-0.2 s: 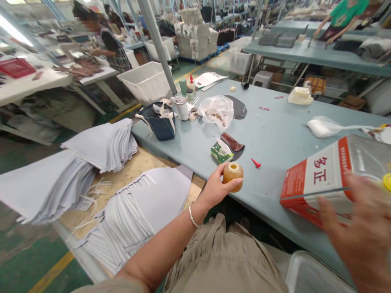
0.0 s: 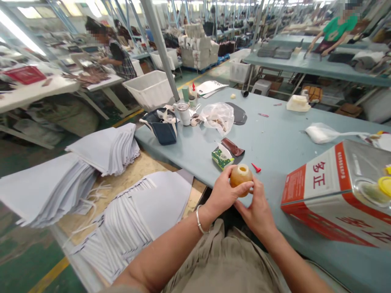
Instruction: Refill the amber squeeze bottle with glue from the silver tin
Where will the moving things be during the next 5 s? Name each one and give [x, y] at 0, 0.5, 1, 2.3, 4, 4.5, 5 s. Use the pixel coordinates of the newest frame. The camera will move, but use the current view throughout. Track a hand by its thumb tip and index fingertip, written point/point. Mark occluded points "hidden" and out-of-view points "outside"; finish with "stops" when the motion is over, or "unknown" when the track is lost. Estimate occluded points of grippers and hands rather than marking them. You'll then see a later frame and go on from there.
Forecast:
amber squeeze bottle: [241, 179] [222, 177] [208, 175] [201, 174] [186, 189] [134, 266] hidden
left hand: [252, 183]/[241, 170] [225, 193]/[216, 168] [217, 191]/[209, 166] [212, 182]/[200, 165] [198, 196]/[179, 178] [148, 278]/[132, 249] unknown
right hand: [237, 197]/[252, 175] [222, 193]/[222, 173] [217, 186]/[212, 174] [207, 177]/[206, 174] unknown

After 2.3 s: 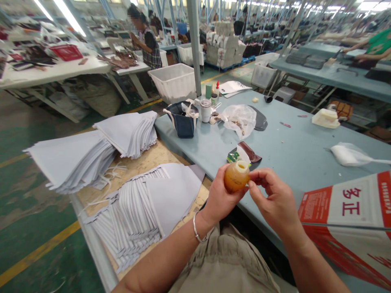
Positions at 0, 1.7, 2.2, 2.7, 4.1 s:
amber squeeze bottle: [236, 177] [220, 189] [174, 259] hidden hidden
left hand: [249, 188]/[234, 167] [232, 200]/[213, 177] [193, 277]/[168, 240] unknown

